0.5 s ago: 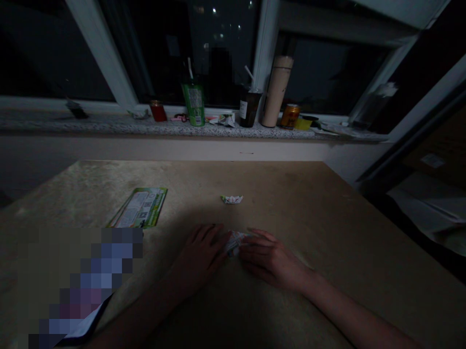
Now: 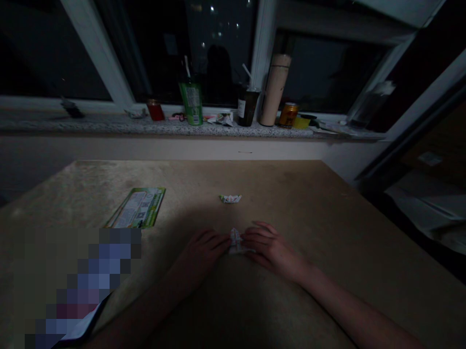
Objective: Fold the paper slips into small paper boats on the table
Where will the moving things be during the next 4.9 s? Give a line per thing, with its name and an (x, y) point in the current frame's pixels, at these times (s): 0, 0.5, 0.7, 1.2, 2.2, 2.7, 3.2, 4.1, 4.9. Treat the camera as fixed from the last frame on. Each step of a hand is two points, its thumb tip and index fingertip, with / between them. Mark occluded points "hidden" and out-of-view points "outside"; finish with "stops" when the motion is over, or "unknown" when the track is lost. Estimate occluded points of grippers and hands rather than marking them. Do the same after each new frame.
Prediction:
left hand: (216, 248)/(234, 243) (230, 258)/(233, 243) (230, 253)/(233, 242) (229, 246)/(233, 240) (233, 241)/(231, 238) (232, 239)/(229, 238) (233, 255)/(239, 239) (252, 298)/(242, 248) (254, 301)/(246, 246)
right hand: (247, 255)/(238, 248) (247, 255)/(241, 250) (247, 255)/(241, 251) (246, 246)/(247, 247) (237, 242)/(239, 242) (238, 238)/(240, 237) (239, 238)/(239, 236) (240, 236)/(240, 238) (246, 239)/(253, 237)

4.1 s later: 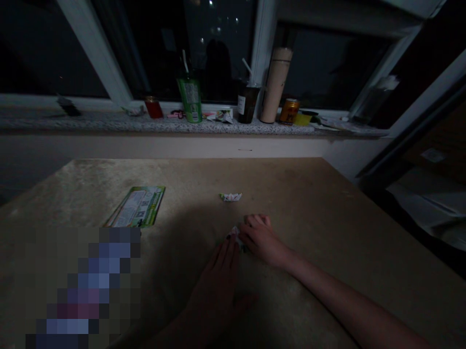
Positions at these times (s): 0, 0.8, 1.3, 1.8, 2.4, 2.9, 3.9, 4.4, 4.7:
right hand: (240, 234)/(241, 236) (246, 237)/(254, 235) (251, 241)/(258, 237) (257, 238)/(253, 237) (257, 241)/(255, 234) (250, 262)/(235, 241) (249, 274)/(238, 246) stops

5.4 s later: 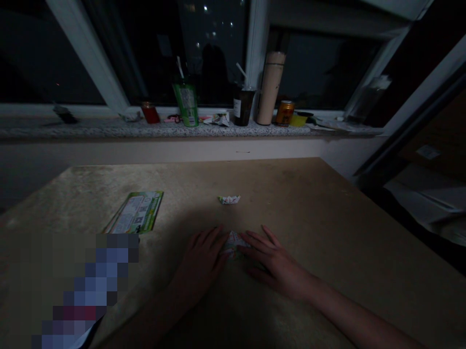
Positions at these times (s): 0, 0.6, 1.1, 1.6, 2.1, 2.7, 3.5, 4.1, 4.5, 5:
partly folded white and green paper slip: (234, 244) (237, 247) (238, 253) (241, 255) (236, 250) stops
left hand: (227, 252)/(230, 236) (224, 251)/(230, 239) (221, 256)/(233, 252) (228, 279)/(242, 256) (244, 318)/(253, 266) (253, 313)/(256, 263) stops
right hand: (250, 270)/(237, 252) (253, 250)/(250, 247) (255, 252)/(250, 251) (254, 259)/(248, 256) (252, 255)/(256, 253) (253, 254)/(259, 243) stops

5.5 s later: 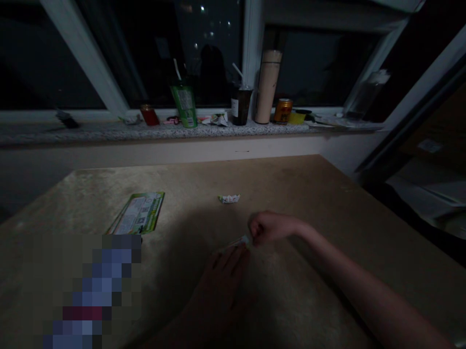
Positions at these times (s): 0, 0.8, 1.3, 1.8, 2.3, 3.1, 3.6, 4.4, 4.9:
partly folded white and green paper slip: (235, 245) (232, 257) (232, 244) (231, 241) (231, 239) (224, 250) (223, 250) (224, 251) (230, 237)
left hand: (251, 293)/(253, 254) (225, 269)/(238, 254) (222, 266)/(232, 260) (221, 260)/(228, 260) (223, 265)/(229, 264) (219, 261)/(226, 249) (218, 262)/(224, 251) (218, 262)/(226, 249) (208, 256)/(220, 246)
right hand: (256, 245)/(256, 242) (238, 269)/(234, 256) (244, 255)/(237, 253) (229, 268)/(227, 263) (228, 263)/(226, 259) (226, 261)/(226, 253) (229, 260)/(229, 256) (227, 260)/(227, 253) (224, 266)/(220, 254)

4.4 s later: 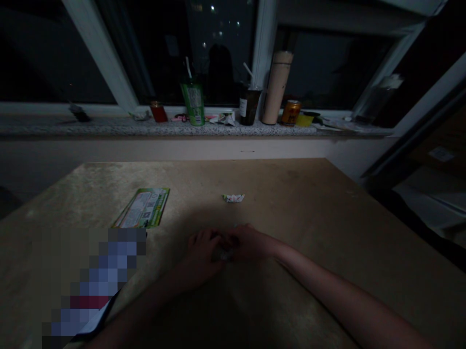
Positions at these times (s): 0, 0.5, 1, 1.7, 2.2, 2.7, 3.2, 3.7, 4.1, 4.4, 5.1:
partly folded white and green paper slip: (226, 249) (234, 235) (242, 239) (240, 239) (241, 242) (240, 241) (238, 237) (237, 236) (233, 237) stops
left hand: (220, 260)/(229, 247) (211, 254)/(223, 244) (220, 258)/(239, 241) (226, 259)/(237, 250) (224, 255)/(234, 253) (224, 255)/(236, 246) (230, 243)/(235, 242) (227, 238)/(235, 231) (227, 239)/(231, 231) (249, 294)/(248, 255) (247, 300)/(248, 248)
right hand: (230, 259)/(230, 251) (226, 264)/(223, 252) (238, 274)/(240, 269) (253, 252)/(248, 251) (254, 247)/(252, 238) (251, 250)/(250, 247) (244, 240)/(247, 242) (239, 240)/(237, 235) (238, 241)/(229, 237) stops

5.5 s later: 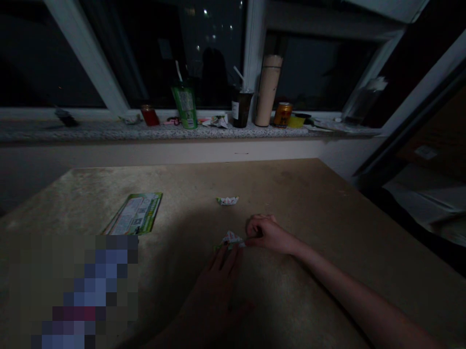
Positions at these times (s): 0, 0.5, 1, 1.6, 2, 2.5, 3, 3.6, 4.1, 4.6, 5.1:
left hand: (248, 305)/(245, 249) (248, 292)/(245, 248) (249, 292)/(247, 247) (249, 290)/(248, 247) (249, 290)/(247, 247) (238, 280)/(244, 248) (219, 278)/(229, 249) (205, 284)/(217, 249) (203, 285)/(213, 250) (217, 253)/(216, 245) (222, 247)/(226, 236)

